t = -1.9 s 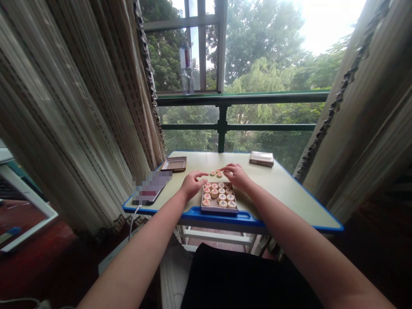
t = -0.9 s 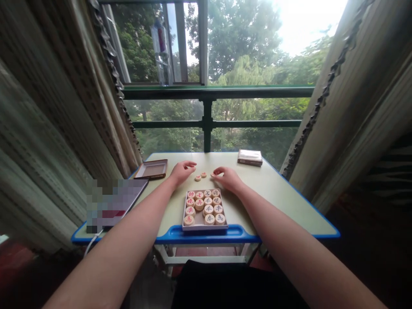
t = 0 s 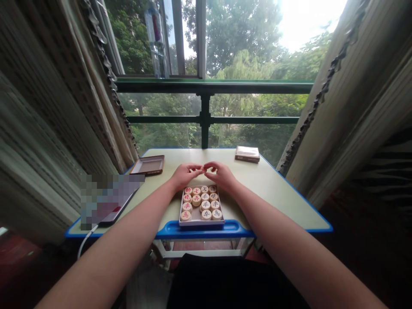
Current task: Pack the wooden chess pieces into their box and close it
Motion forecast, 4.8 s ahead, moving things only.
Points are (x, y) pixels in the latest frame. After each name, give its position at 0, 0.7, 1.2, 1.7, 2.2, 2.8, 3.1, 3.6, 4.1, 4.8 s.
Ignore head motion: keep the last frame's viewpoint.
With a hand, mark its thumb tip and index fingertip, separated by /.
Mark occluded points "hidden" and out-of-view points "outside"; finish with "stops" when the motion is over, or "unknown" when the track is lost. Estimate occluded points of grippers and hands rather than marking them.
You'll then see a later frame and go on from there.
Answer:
round wooden chess piece: (203, 170) (201, 172) (192, 192) (193, 198) (191, 200) (190, 202) (190, 202) (190, 205) stops
left hand: (204, 170)/(204, 168) (201, 175)/(200, 169) (193, 196)/(192, 190) (190, 201)/(192, 194) (188, 203)/(190, 198) (190, 205)/(189, 201) (190, 204)/(189, 200) (186, 200)/(188, 205) (186, 201)/(187, 205) (188, 203)/(190, 205)
right hand: (204, 172)/(203, 167) (203, 176)/(202, 171) (196, 198)/(196, 192) (195, 206)/(196, 199) (194, 209)/(194, 202) (194, 206)/(193, 198) (194, 206)/(193, 200) (194, 209)/(196, 204) stops

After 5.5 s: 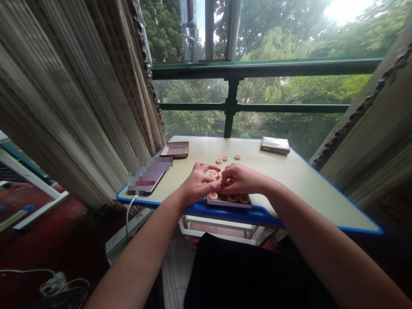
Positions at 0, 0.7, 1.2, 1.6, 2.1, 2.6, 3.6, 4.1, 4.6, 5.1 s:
left hand: (219, 182)/(221, 190) (223, 184)/(224, 190) (222, 184)/(223, 190) (221, 180)/(222, 190) (217, 172)/(219, 181) (219, 176)/(218, 186) (210, 166)/(213, 169) (207, 160)/(212, 159) (229, 151)/(230, 146) (232, 157)/(232, 152)
right hand: (222, 191)/(223, 189) (224, 192)/(224, 187) (223, 192)/(223, 188) (226, 188)/(223, 189) (224, 193)/(223, 191) (223, 194)/(222, 191) (238, 155)/(235, 150) (238, 159)/(238, 157) (236, 156)/(237, 155) (234, 156)/(233, 153)

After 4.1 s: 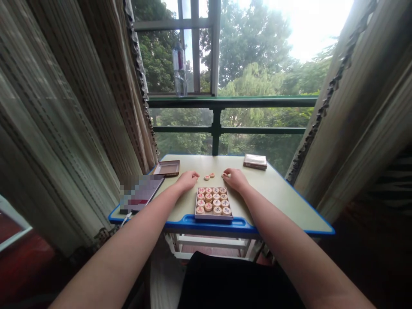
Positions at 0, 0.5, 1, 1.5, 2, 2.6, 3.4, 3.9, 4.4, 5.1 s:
round wooden chess piece: (223, 175) (221, 173) (218, 171) (217, 171) (216, 174) (210, 192) (208, 198) (207, 201) stops
left hand: (196, 177)/(200, 176) (214, 168)/(215, 164) (217, 174)/(218, 169) (218, 173)/(218, 170) (217, 177)/(216, 172) (209, 198)/(209, 192) (206, 200)/(207, 198) (204, 196)/(207, 200) (200, 193)/(205, 197) (195, 188)/(202, 193)
right hand: (223, 175)/(223, 173) (221, 173)/(222, 172) (219, 173)/(218, 170) (219, 173)/(218, 171) (217, 176)/(216, 173) (212, 195)/(210, 192) (210, 203)/(209, 199) (210, 205)/(209, 201) (207, 209)/(208, 203) (208, 209)/(208, 203)

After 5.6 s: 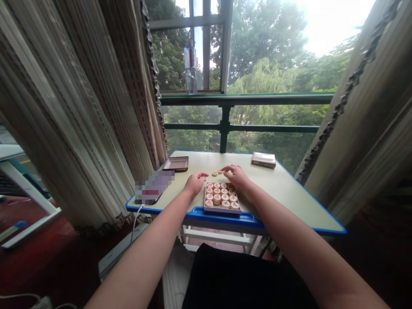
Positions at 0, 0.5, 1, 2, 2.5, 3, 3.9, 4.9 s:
left hand: (203, 179)/(209, 177) (206, 176)/(211, 173) (218, 171)/(217, 168) (219, 169)/(218, 166) stops

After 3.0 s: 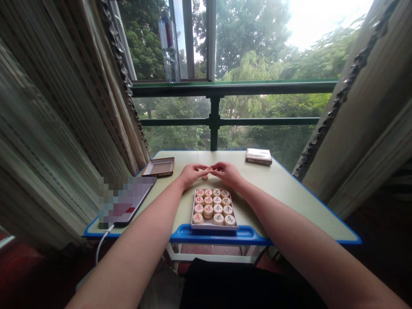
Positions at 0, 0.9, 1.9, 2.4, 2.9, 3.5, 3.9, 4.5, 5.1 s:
round wooden chess piece: (209, 169) (209, 168) (209, 169) (210, 169) (209, 170) (209, 184) (208, 204) (206, 222) (206, 226)
left hand: (211, 172)/(209, 168) (212, 171)/(211, 166) (212, 174)/(210, 167) (211, 174)/(210, 167) (209, 175)/(207, 168) (209, 189)/(207, 180) (210, 207)/(209, 193) (206, 223)/(205, 210) (206, 224)/(204, 214)
right hand: (210, 171)/(211, 169) (210, 170)/(211, 169) (211, 173)/(210, 167) (211, 172)/(211, 167) (209, 173)/(207, 167) (210, 188)/(208, 181) (211, 206)/(210, 197) (210, 221)/(210, 210) (210, 227)/(210, 215)

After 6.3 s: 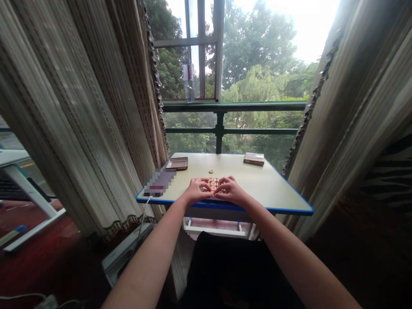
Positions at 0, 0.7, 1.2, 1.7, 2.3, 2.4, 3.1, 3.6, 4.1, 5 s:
left hand: (212, 195)/(211, 193) (210, 193)/(210, 193) (209, 192)/(211, 193) (208, 186)/(210, 189) (208, 183)/(209, 186) (205, 180)/(207, 181) (204, 172)/(206, 173) (209, 169)/(211, 170) (209, 178)/(211, 178) (214, 170)/(213, 164)
right hand: (214, 196)/(214, 194) (214, 197)/(213, 194) (214, 198)/(213, 196) (214, 197)/(213, 196) (215, 195)/(214, 193) (217, 189)/(215, 189) (214, 173)/(213, 170) (214, 171)/(213, 171) (214, 171)/(213, 171) (212, 167)/(211, 164)

